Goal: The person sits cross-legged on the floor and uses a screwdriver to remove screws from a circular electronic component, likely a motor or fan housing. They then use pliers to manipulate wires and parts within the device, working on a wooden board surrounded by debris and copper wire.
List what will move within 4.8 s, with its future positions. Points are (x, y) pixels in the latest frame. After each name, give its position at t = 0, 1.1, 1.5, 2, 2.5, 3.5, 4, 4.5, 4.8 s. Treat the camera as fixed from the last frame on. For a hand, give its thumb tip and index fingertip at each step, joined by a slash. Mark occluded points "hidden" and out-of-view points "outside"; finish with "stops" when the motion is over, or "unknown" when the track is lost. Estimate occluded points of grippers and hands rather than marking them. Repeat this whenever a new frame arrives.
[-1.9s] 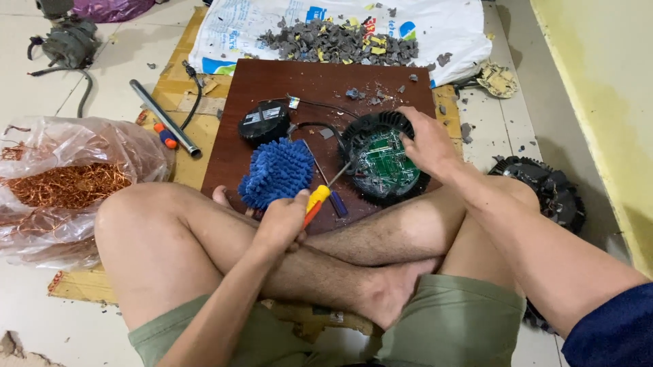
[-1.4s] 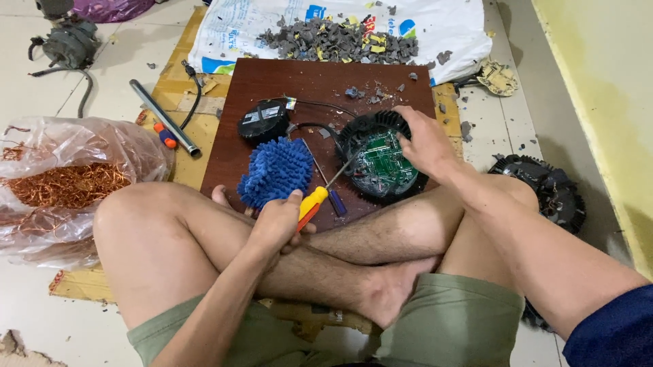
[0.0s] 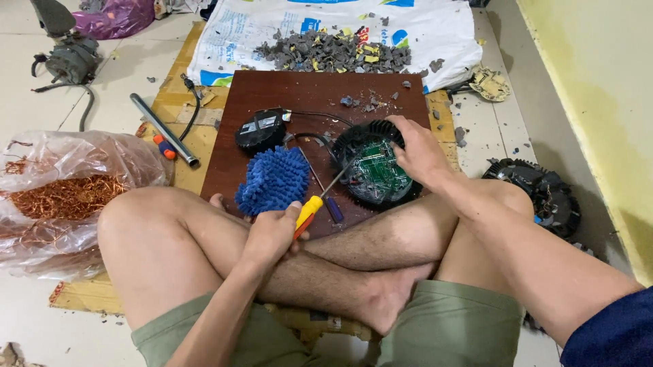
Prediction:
left hand: (298, 207)/(303, 227) (323, 224)/(304, 228) (328, 233)/(308, 226) (324, 225)/(308, 223) (324, 219)/(310, 223) (325, 224)/(305, 226) (324, 222)/(307, 223) (322, 214)/(312, 223) (313, 200)/(314, 227)

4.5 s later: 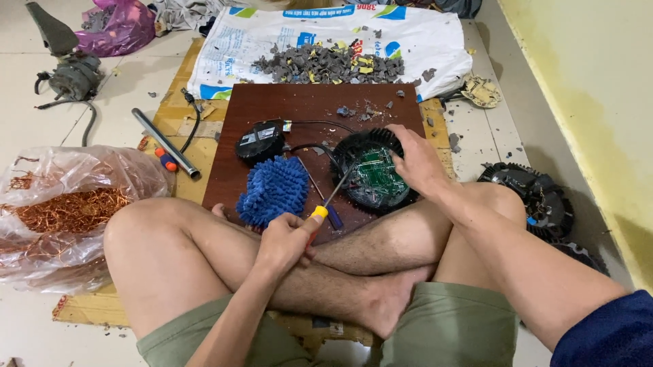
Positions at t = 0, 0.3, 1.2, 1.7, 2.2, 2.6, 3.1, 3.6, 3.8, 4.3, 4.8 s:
left hand: (322, 220)/(312, 230) (312, 207)/(314, 233) (326, 224)/(308, 228) (320, 214)/(313, 229) (315, 214)/(318, 234) (325, 218)/(316, 230) (319, 218)/(313, 231) (324, 218)/(315, 229) stops
right hand: (391, 154)/(387, 130) (392, 154)/(389, 131) (393, 152)/(389, 130) (390, 153)/(388, 130) (389, 154)/(387, 132) (386, 156)/(385, 132) (385, 155)/(386, 136) (365, 165)/(362, 168) (364, 166)/(360, 164) (361, 170)/(361, 170) (366, 172)/(365, 169)

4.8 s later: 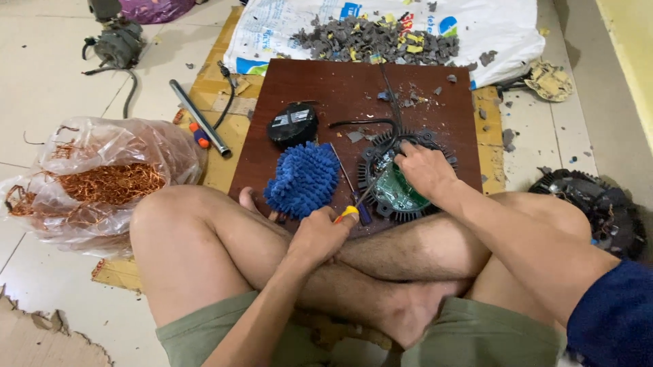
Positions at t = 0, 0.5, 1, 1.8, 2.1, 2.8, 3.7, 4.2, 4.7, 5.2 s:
yellow and red screwdriver: (350, 211) (351, 212) (348, 211) (353, 210) (352, 211) (295, 161) (287, 165) stops
left hand: (356, 220)/(342, 227) (355, 220)/(342, 225) (351, 221)/(341, 228) (353, 223)/(344, 226) (354, 214)/(343, 229) (295, 175)/(290, 167) (370, 181)/(356, 174) (386, 159)/(371, 164) (389, 157)/(378, 165) (386, 159)/(370, 167)
right hand: (403, 166)/(402, 162) (423, 159)/(421, 155) (400, 197)/(390, 199) (492, 137)/(495, 129) (579, 184)/(605, 186) (439, 172)/(457, 158) (378, 172)/(373, 159) (389, 186)/(397, 184) (396, 182)/(408, 185) (394, 184)/(408, 189)

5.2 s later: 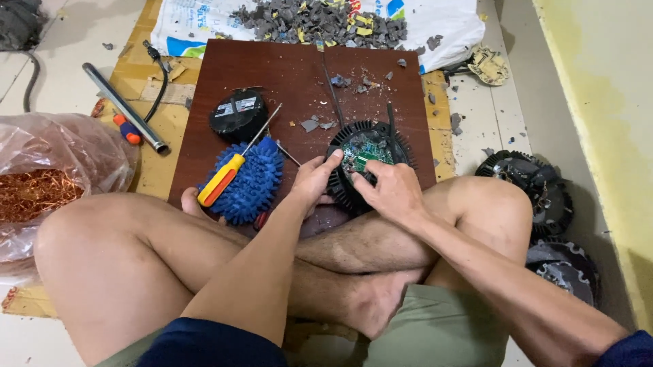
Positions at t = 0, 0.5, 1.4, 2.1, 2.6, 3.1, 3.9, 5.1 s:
black finned motor housing with green circuit board: (368, 163) (373, 164) (361, 176) (364, 171) (352, 153) (351, 139) (364, 161) (361, 154)
thin screwdriver with purple handle: (294, 161) (294, 161) (293, 183) (304, 175) (295, 191) (309, 196) hidden (289, 192)
left hand: (342, 150)/(326, 158) (339, 151)/(329, 159) (286, 181)/(283, 191) (306, 177)/(302, 171) (291, 191)/(292, 191) (305, 198)/(313, 193) (304, 202)/(311, 204) (287, 185)/(296, 183)
right hand: (353, 177)/(366, 180) (345, 181)/(358, 183) (378, 159)/(398, 137) (388, 146)/(390, 127) (412, 124)/(425, 111) (375, 158)/(386, 157) (385, 128)/(402, 113) (388, 111)/(392, 104)

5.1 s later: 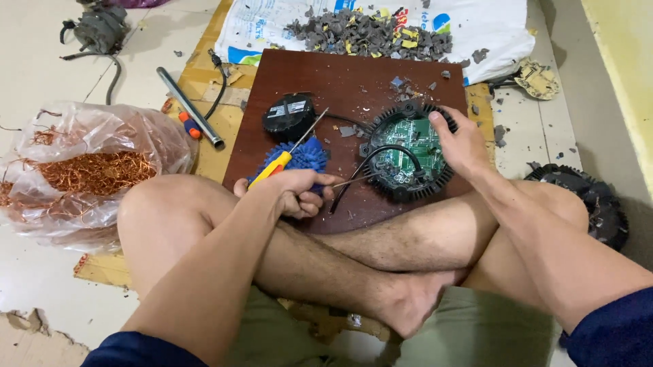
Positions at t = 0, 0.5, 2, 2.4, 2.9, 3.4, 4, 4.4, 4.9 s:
thin screwdriver with purple handle: (335, 186) hidden (355, 178) (346, 183) (340, 184) (334, 186) (338, 183) (341, 181) (355, 171)
left hand: (332, 180)/(340, 180) (370, 201)/(371, 202) (350, 180)/(354, 182) (343, 184)/(352, 181) (348, 196)/(348, 199) (331, 188)/(337, 184) (339, 204)/(345, 202) (336, 185)/(345, 179) (345, 184)/(359, 172)
right hand: (434, 115)/(437, 110) (433, 123)/(437, 117) (437, 121)/(442, 116) (452, 122)/(459, 125) (426, 134)/(437, 121) (421, 132)/(428, 118) (423, 134)/(434, 123) (430, 130)/(438, 116) (440, 132)/(450, 119)

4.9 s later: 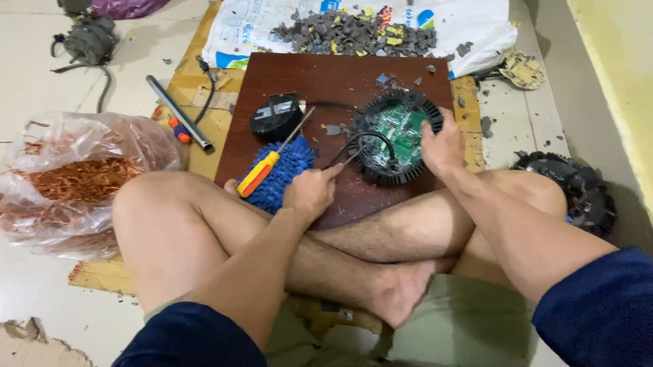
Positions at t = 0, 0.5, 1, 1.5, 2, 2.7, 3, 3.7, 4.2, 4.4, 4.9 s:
black finned motor housing with green circuit board: (396, 137) (395, 137) (393, 139) (397, 137) (402, 157) (402, 155) (396, 160) (404, 161) (403, 160) (400, 161) (397, 161)
thin screwdriver with purple handle: (340, 167) (345, 161) (337, 173) (339, 173) (343, 177) (343, 180) (342, 183) (352, 176) (354, 180) (357, 179) (351, 160)
left hand: (330, 180)/(343, 168) (333, 171)/(341, 165) (334, 175)/(340, 170) (337, 175)/(338, 166) (340, 185)/(346, 177) (341, 185)/(348, 176) (345, 186)/(348, 175) (346, 181)/(352, 176) (349, 188)/(353, 183) (353, 181)/(353, 176) (339, 180)/(342, 168)
right hand: (421, 124)/(431, 111) (419, 125)/(428, 111) (419, 123)/(427, 107) (419, 127)/(436, 104) (378, 150)/(388, 151) (383, 147)/(391, 150) (394, 123)/(400, 119) (423, 140)/(443, 122) (421, 144)/(435, 130) (423, 145)/(434, 129) (414, 141)/(428, 132)

